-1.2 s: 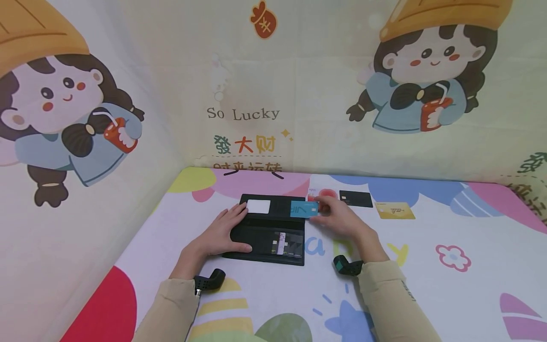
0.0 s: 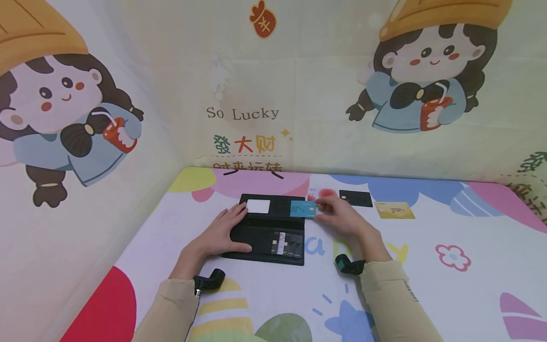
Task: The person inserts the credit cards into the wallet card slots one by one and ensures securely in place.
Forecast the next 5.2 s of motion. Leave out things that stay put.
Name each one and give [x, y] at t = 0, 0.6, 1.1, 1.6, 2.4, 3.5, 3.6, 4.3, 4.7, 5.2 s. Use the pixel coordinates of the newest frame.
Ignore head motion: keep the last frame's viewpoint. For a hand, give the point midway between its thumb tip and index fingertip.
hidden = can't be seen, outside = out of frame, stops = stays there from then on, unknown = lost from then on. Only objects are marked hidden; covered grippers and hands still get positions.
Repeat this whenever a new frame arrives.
right hand: [316, 212] [310, 212] [307, 212] [303, 212] [300, 212] stops

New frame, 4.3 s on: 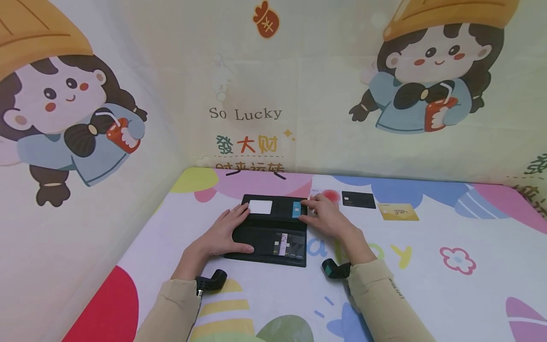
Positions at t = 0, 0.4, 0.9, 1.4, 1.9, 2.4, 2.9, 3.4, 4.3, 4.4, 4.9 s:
right hand: [300, 212] [299, 212] [300, 211] [308, 206] [320, 203] [333, 200] [350, 198] [363, 196] [386, 196] [389, 196] [399, 200]

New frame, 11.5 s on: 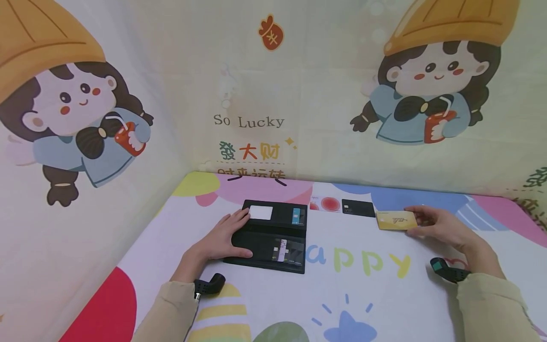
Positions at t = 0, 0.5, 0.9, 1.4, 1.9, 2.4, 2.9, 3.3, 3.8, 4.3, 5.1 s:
gold credit card: [397, 220] [394, 218] [388, 215] [378, 212] [369, 209] [358, 208] [344, 208] [335, 209] [324, 210] [316, 211] [307, 213]
right hand: [407, 222] [405, 219] [399, 217] [390, 215] [381, 211] [370, 211] [356, 212] [346, 212] [334, 212] [325, 213] [316, 215]

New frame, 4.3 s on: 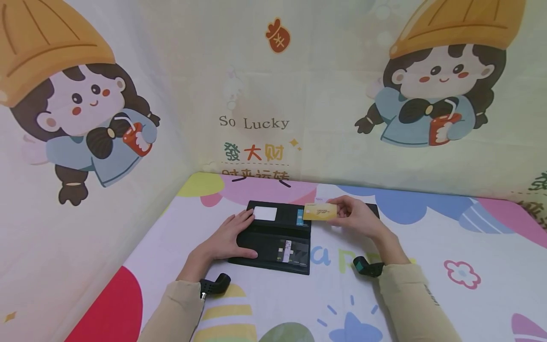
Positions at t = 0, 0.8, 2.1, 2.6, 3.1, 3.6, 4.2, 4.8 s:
gold credit card: [320, 212] [311, 214] [308, 217] [307, 216] [307, 217] [306, 217] stops
right hand: [329, 214] [321, 216] [315, 220] [313, 219] [320, 221] [318, 220] [314, 221] [309, 221]

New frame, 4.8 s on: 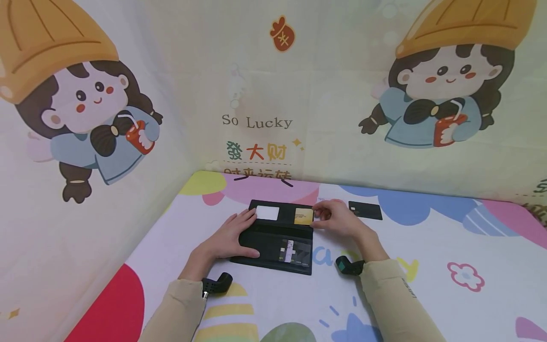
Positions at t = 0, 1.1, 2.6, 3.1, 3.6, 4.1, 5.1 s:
right hand: [312, 221] [305, 220] [304, 217] [316, 213] [329, 212] [346, 209] [371, 207]

